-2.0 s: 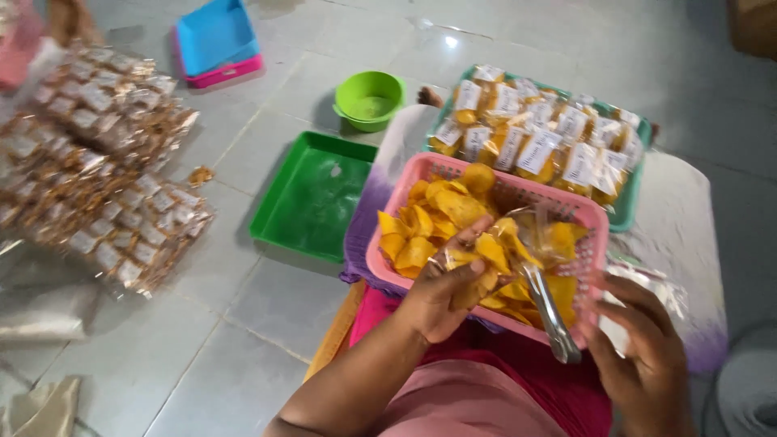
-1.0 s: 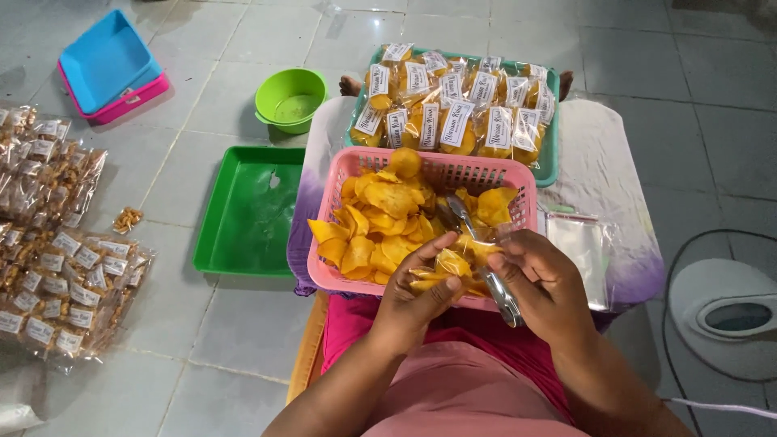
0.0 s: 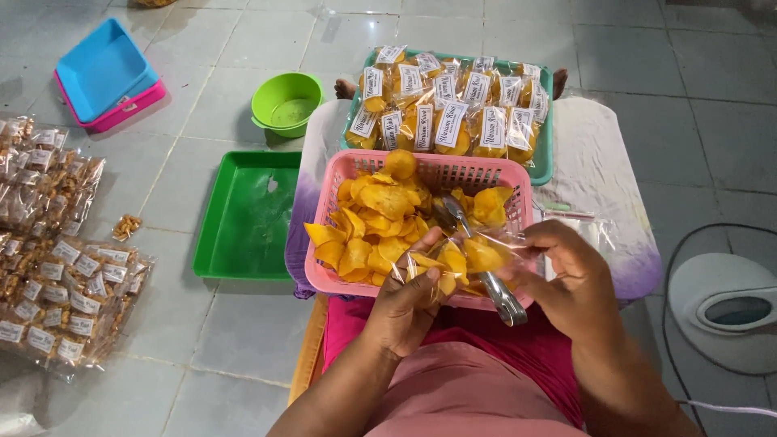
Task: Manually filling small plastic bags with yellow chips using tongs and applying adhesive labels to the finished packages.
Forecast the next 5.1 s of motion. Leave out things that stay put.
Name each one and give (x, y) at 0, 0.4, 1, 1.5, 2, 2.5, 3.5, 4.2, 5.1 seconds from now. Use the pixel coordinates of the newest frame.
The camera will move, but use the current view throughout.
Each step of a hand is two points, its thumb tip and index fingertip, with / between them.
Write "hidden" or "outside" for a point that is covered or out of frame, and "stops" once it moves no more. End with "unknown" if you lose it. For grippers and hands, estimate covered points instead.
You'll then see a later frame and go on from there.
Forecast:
clear plastic bag of yellow chips: (459, 260) (456, 264) (435, 242) (447, 246) (448, 238) (438, 244) (458, 244) (460, 246) (469, 253)
white printed label: hidden hidden hidden hidden hidden (553, 192) (540, 223) (515, 228) (498, 249)
left hand: (439, 270)/(437, 231) (447, 274)/(447, 237) (409, 251)/(412, 221) (431, 251)/(429, 236) (420, 242)/(427, 226) (422, 249)/(427, 218) (439, 260)/(442, 228) (444, 260)/(443, 241) (451, 261)/(453, 236)
right hand: (507, 271)/(518, 248) (498, 258)/(496, 248) (656, 231)/(663, 221) (592, 222)/(591, 214) (535, 197)/(538, 192) (566, 195)/(577, 180) (547, 228)/(544, 208) (534, 225)/(538, 207) (510, 246)/(501, 236)

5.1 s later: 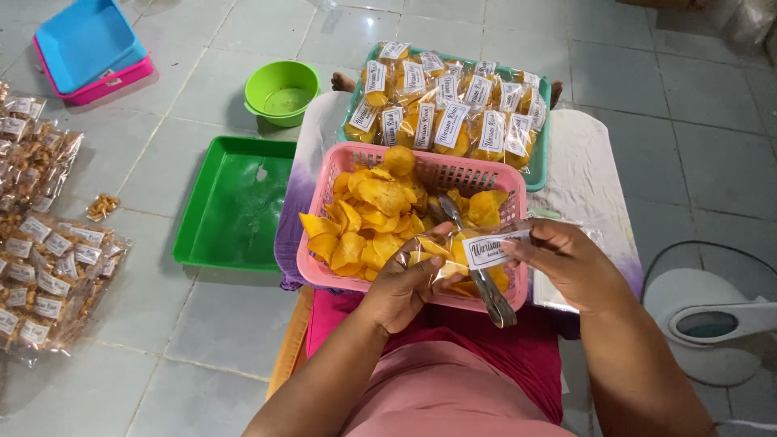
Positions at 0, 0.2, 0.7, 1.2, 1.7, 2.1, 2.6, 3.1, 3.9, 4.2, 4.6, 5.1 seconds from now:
clear plastic bag of yellow chips: (464, 252) (463, 255) (465, 255) (463, 257) (463, 259) (461, 259) (465, 260) (469, 255) (459, 256) (457, 253) (479, 282) (482, 306)
white printed label: (493, 250) (483, 256) (486, 255) (477, 261) (475, 261) (472, 262) (473, 267) (477, 259) (464, 261) (457, 260) (478, 295) (476, 326)
left hand: (446, 259)/(448, 235) (449, 259)/(450, 237) (447, 260)/(448, 232) (433, 249)/(446, 230) (432, 250)/(448, 228) (439, 258)/(449, 227) (445, 258)/(457, 232) (449, 259)/(462, 233) (448, 265)/(442, 247) (449, 263)/(446, 238) (423, 276)/(436, 224) (478, 307)/(487, 273)
right hand: (504, 248)/(496, 237) (501, 253)/(493, 243) (496, 264)/(503, 262) (497, 262)/(500, 247) (504, 263)/(503, 245) (500, 256)/(496, 243) (497, 265)/(498, 249) (507, 254)/(507, 238) (493, 254)/(499, 234) (489, 259)/(495, 242) (542, 269)/(534, 263) (520, 287)/(510, 272)

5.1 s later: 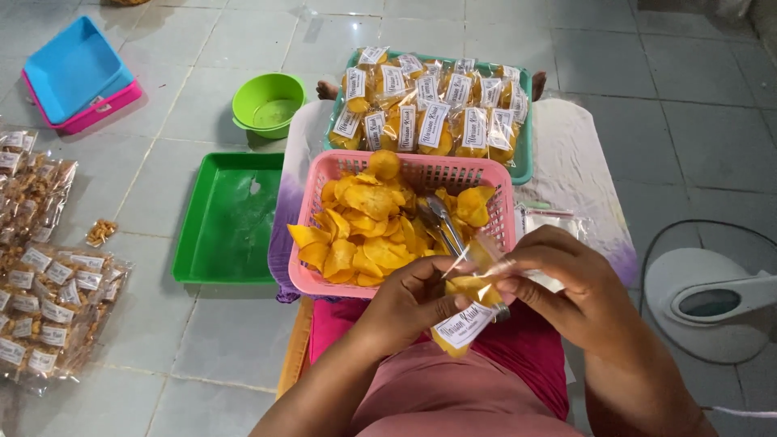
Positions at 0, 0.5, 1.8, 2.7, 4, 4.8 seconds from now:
clear plastic bag of yellow chips: (469, 303) (468, 290) (454, 279) (455, 269) (425, 257) (356, 114)
white printed label: (464, 324) (469, 313) (461, 300) hidden (435, 267) (362, 114)
left hand: (466, 304)/(474, 271) (446, 274)/(456, 266) (432, 282)/(412, 256) (442, 282)/(437, 271) (397, 243)/(397, 241) (339, 85)/(336, 96)
right hand: (502, 282)/(492, 268) (501, 288)/(504, 233) (483, 282)/(477, 258) (482, 277)/(483, 258) (520, 268)/(525, 241) (576, 275)/(569, 263)

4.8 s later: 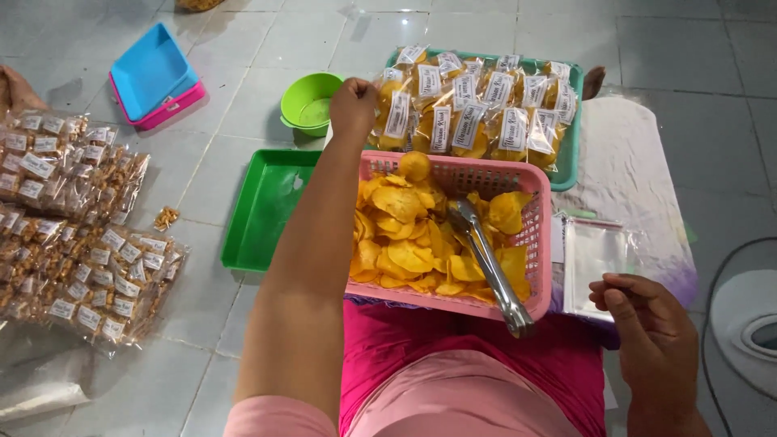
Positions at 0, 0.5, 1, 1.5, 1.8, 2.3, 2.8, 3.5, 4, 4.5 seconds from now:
white printed label: (397, 114) (395, 124) (398, 134) stops
clear plastic bag: hidden hidden hidden hidden hidden (593, 269) (594, 270) (595, 269) (546, 283) (472, 304)
left hand: (375, 85)/(372, 96) (373, 99)/(370, 114) (378, 99)/(372, 105) (411, 86)/(410, 76) (452, 191)/(454, 186) (566, 389)/(597, 359) (551, 364)/(570, 329) (549, 356)/(569, 327) (538, 399)/(564, 374) (450, 303)/(459, 296)
right hand: (614, 294)/(608, 280) (617, 296)/(610, 283) (637, 287)/(633, 276) (588, 317)/(598, 285) (587, 319)/(597, 297) (619, 282)/(627, 271) (625, 277)/(624, 276) (627, 277)/(635, 260) unknown

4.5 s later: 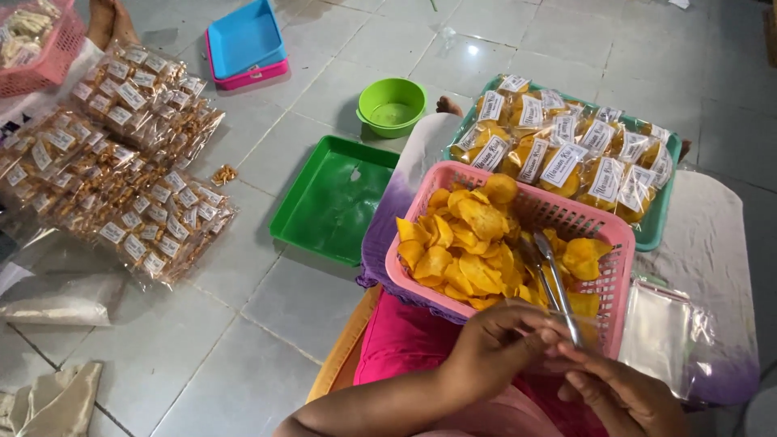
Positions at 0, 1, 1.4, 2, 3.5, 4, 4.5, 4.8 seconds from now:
clear plastic bag: (561, 342) (582, 366) (565, 337) (552, 332) (435, 260) (426, 257) (431, 260) (436, 259)
metal tongs: (555, 291) (555, 291) (555, 291) (555, 291) (555, 291) (565, 306) (573, 293) (725, 336)
left hand: (555, 335)/(566, 331) (550, 359)/(554, 352) (541, 332)/(543, 332) (530, 349)/(532, 337) (426, 240)/(422, 211) (411, 237)/(417, 214) stops
right hand: (577, 386)/(563, 351) (610, 357)/(605, 355) (600, 350)/(589, 335) (577, 354)/(559, 337) (628, 375)/(606, 342) (564, 371)/(577, 336) (593, 331)/(609, 311) outside

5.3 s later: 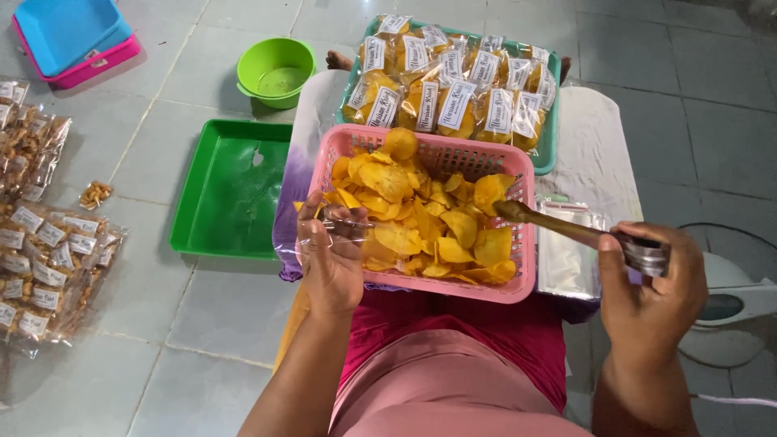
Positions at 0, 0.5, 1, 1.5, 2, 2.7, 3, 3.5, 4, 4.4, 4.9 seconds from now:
clear plastic bag: (341, 239) (340, 241) (342, 242) (350, 234) (362, 237) (378, 232) (376, 236) (379, 235) (390, 222) (388, 224) (376, 216)
metal tongs: (580, 232) (585, 235) (558, 245) (596, 237) (557, 251) (486, 255) (485, 255) (489, 252) (555, 267) (558, 278) (573, 261)
left hand: (311, 228)/(317, 197) (315, 224)/(319, 195) (311, 227)/(320, 196) (310, 221)/(319, 195) (327, 219)/(342, 190) (380, 222)/(384, 183) (363, 227)/(390, 186) (376, 229)/(400, 192) (356, 206)/(383, 181) (359, 211)/(383, 182) (355, 203)/(374, 173)
right hand: (611, 237)/(632, 234) (631, 244)/(650, 234) (593, 265)/(612, 252) (679, 248)/(688, 237) (643, 249)/(645, 236) (557, 264)/(562, 256) (565, 264)/(566, 254) (563, 251)/(560, 251) (633, 295)/(651, 274) (628, 312)/(656, 296) (639, 305)/(669, 289)

